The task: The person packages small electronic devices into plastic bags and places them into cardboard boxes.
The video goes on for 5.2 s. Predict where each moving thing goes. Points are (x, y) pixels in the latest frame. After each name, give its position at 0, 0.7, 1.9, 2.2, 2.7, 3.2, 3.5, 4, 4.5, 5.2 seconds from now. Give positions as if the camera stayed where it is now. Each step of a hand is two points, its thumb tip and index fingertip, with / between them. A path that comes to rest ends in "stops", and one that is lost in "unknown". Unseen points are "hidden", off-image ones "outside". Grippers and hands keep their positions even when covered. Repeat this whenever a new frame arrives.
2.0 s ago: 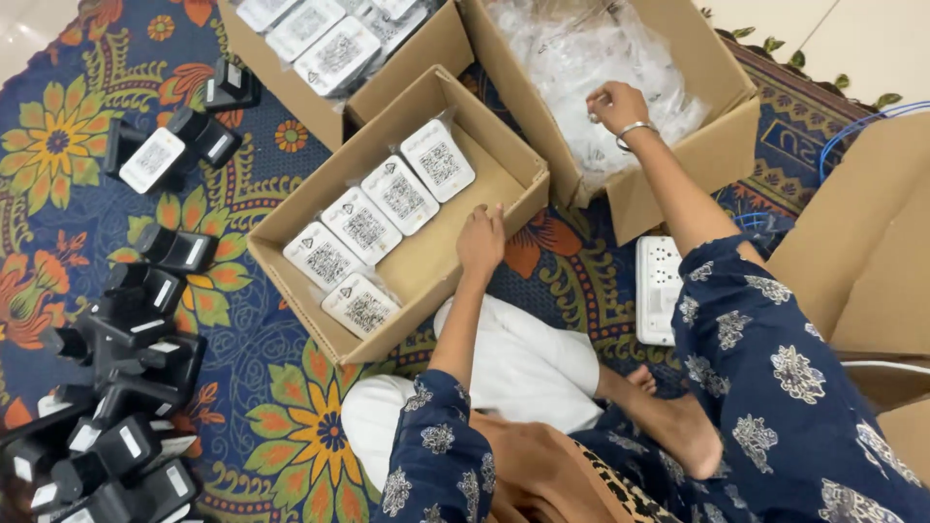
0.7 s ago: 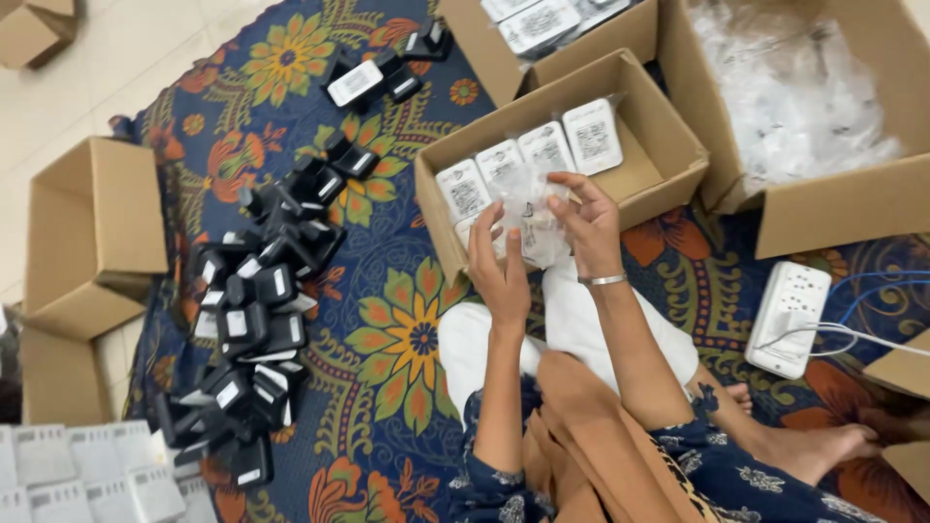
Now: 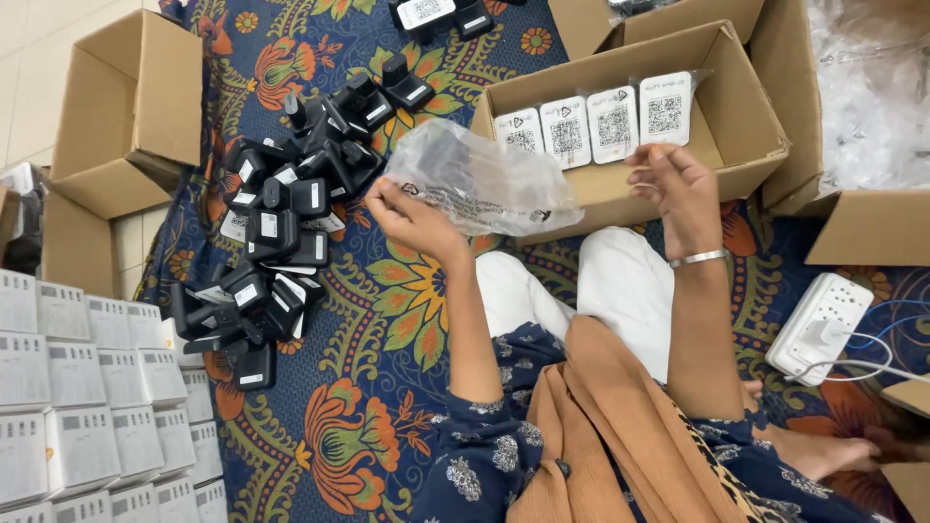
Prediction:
clear plastic bag: (480, 182) (510, 193) (615, 237) (598, 236) (487, 218) (442, 219) (366, 232) (360, 270) (352, 269) (427, 208)
black device with white QR face: (405, 84) (405, 84) (405, 84) (405, 84) (405, 84) (405, 84) (405, 84) (405, 84) (395, 99) (542, 196)
left hand: (386, 183)/(397, 179) (401, 194)/(411, 190) (514, 172)/(511, 174) (509, 176)/(508, 177) (405, 187)/(375, 183) (423, 245)/(415, 236) (341, 213)/(332, 203) (412, 255)/(401, 243) (403, 254)/(392, 242) (401, 183)/(400, 169)
right hand: (654, 152)/(639, 150) (619, 194)/(587, 182) (594, 239)/(572, 170) (595, 242)/(570, 178) (541, 253)/(550, 175) (461, 256)/(440, 204) (453, 187)/(445, 177) (410, 159)/(420, 121) (394, 134)/(400, 93) (577, 192)/(553, 193)

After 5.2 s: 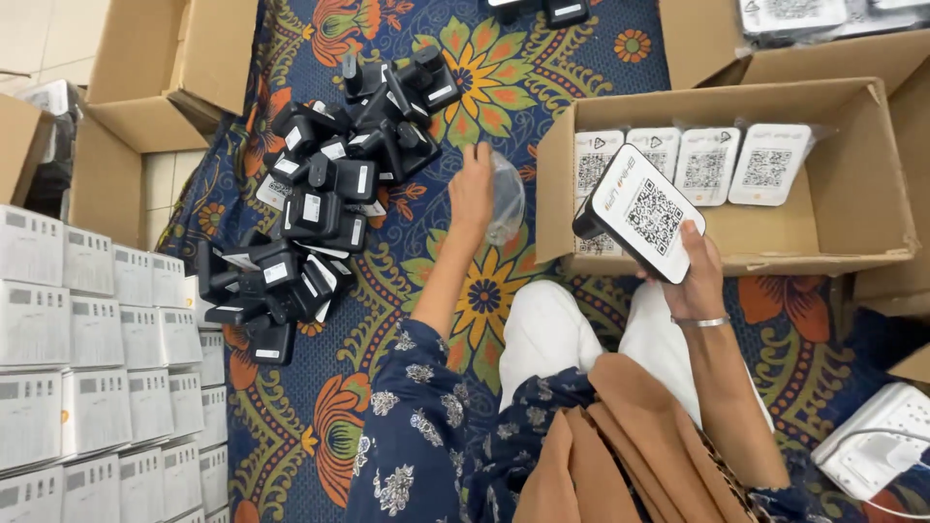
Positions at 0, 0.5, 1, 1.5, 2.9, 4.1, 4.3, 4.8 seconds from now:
clear plastic bag: (501, 199) (583, 244) (601, 207) (657, 175) (627, 235) (621, 242) (622, 238) (692, 172)
black device with white QR face: (642, 214) (658, 226) (706, 245) (682, 206) (623, 254) (618, 249) (621, 244) (692, 175)
left hand: (479, 167)/(481, 152) (619, 149)/(615, 139) (669, 183)/(680, 169) (726, 246)/(753, 218) (601, 202)/(611, 181) (665, 236)/(647, 207) (653, 250)/(626, 214) (643, 175)/(646, 167)
right hand: (693, 222)/(657, 214) (719, 230)/(693, 207) (735, 240)/(725, 222) (720, 248)/(713, 226) (638, 217)/(625, 207) (629, 206)/(620, 190) (642, 207)/(634, 190) (705, 183)/(692, 168)

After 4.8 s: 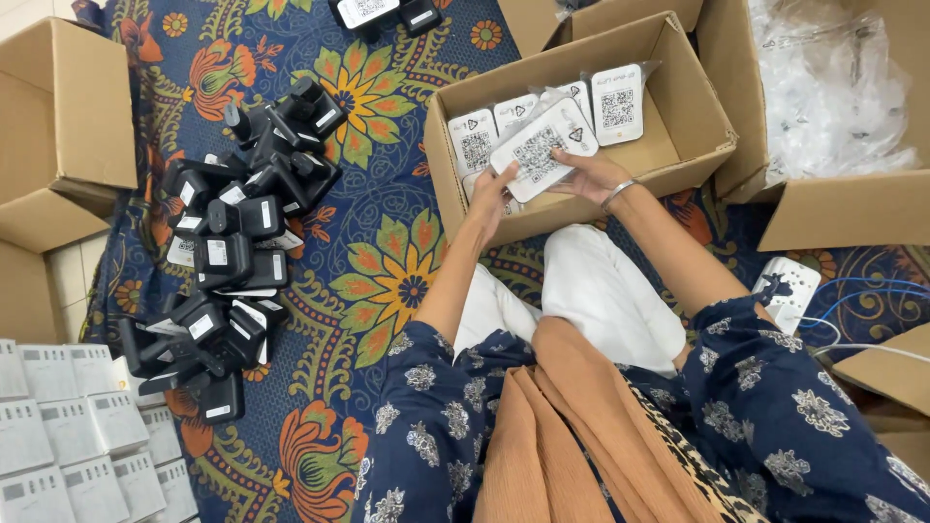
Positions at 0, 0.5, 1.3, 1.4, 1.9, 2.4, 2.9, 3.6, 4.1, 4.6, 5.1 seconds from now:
clear plastic bag: (542, 147) (560, 184) (540, 172) (530, 181) stops
black device with white QR face: (542, 150) (560, 184) (540, 172) (530, 181) stops
clear plastic bag: hidden hidden hidden hidden hidden (787, 124) (752, 102) (461, 168) (487, 196) (527, 233) (446, 252)
left hand: (506, 161)/(511, 153) (515, 200)/(507, 185) (519, 167)/(503, 167) (547, 149)/(528, 150) (655, 170)/(646, 160) (656, 175)/(646, 165) (638, 163)/(632, 144) (374, 209)/(383, 208) (385, 196)/(396, 206) (422, 196)/(431, 207) (345, 207)/(357, 218)
right hand: (556, 154)/(547, 144) (565, 182)/(560, 160) (551, 184)/(566, 166) (562, 144)/(572, 138) (753, 167)/(783, 110) (780, 111)/(780, 112) (747, 121)/(757, 109) (580, 148)/(576, 135) (608, 163)/(563, 169) (521, 253)/(473, 218) (507, 295)/(469, 209)

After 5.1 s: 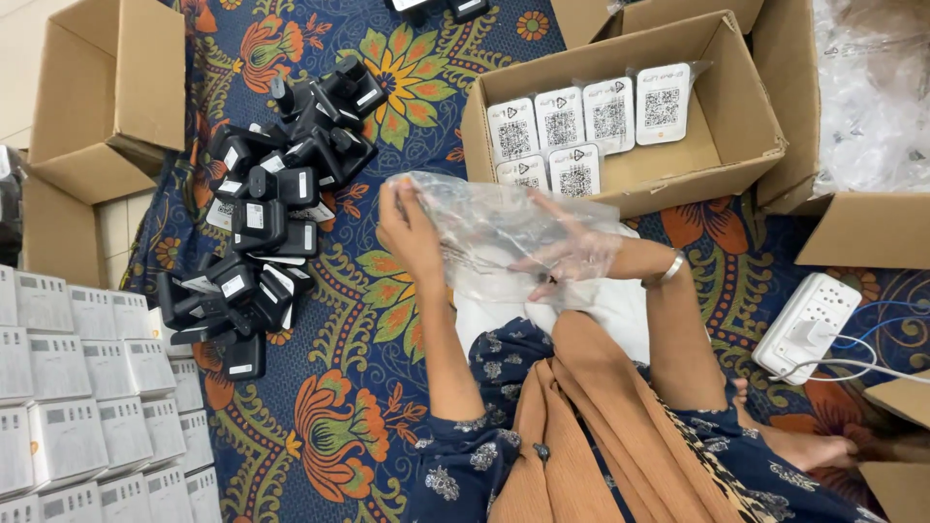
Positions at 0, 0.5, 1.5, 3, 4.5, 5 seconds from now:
clear plastic bag: (501, 232) (438, 222) (362, 258) (399, 178) (495, 136) (521, 181)
black device with white QR face: (312, 154) (312, 154) (312, 154) (548, 150) (515, 154) (517, 185)
left hand: (406, 180)/(415, 192) (342, 184)/(343, 192) (396, 246)/(384, 237) (380, 168)/(378, 169) (595, 199)/(613, 174) (575, 170)/(596, 141)
right hand: (563, 280)/(530, 192) (510, 226)/(502, 168) (389, 188)/(385, 194) (584, 181)/(574, 156) (566, 189)/(564, 176) (568, 177)/(563, 162)

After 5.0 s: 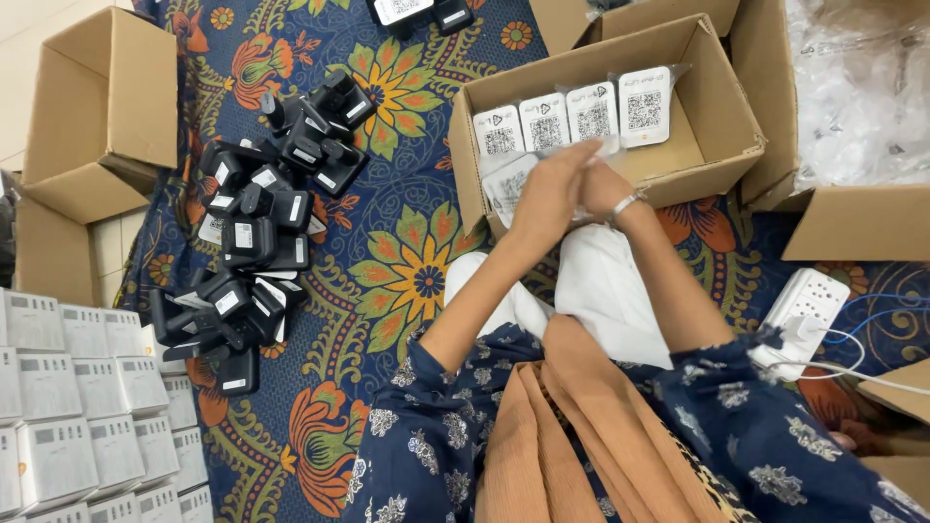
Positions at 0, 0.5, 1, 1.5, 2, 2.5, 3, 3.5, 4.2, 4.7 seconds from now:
clear plastic bag: (523, 185) (514, 190) (511, 176) (515, 180) (528, 200) (567, 137) (653, 144) (627, 188) (610, 170) (610, 170)
black device with white QR face: (519, 189) (516, 202) (515, 206) (521, 207) (528, 209) (567, 138) (653, 144) (627, 188) (610, 170) (610, 170)
left hand: (577, 172)/(598, 143) (498, 187)/(508, 139) (476, 143)/(460, 136) (474, 136)/(475, 130) (555, 180)/(524, 149) (534, 135)/(529, 142) (611, 183)/(591, 164) (618, 180)/(598, 164) (704, 165)/(685, 162) (690, 165)/(675, 160)
right hand: (569, 181)/(564, 166) (526, 150)/(509, 153) (558, 176)/(562, 162) (557, 138)/(568, 129) (540, 162)/(536, 152) (638, 109)/(617, 134) (660, 142)/(652, 113) (623, 191)/(623, 166) (821, 142)/(838, 133) (850, 100)/(847, 94)

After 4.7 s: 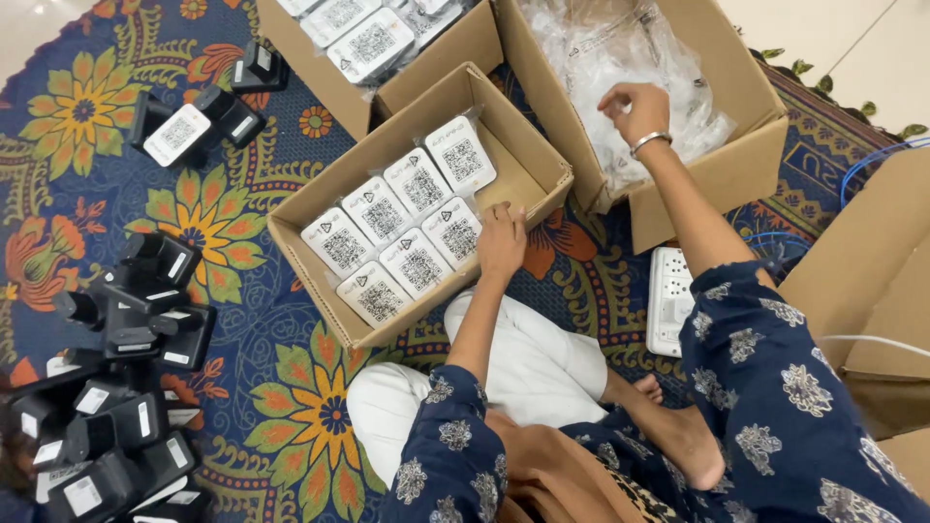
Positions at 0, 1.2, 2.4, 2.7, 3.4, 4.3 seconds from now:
clear plastic bag: (622, 123) (355, 344) (376, 335) (382, 325) (274, 336) (195, 398)
left hand: (517, 208)/(503, 205) (267, 391)/(261, 390) (276, 390)/(324, 358) (321, 374)/(332, 370) (269, 387)/(264, 360) (176, 431)/(171, 423)
right hand: (608, 108)/(604, 104) (413, 269)/(425, 260) (426, 256)/(444, 242) (420, 245)/(432, 222) (322, 385)/(318, 311) (226, 385)/(195, 370)

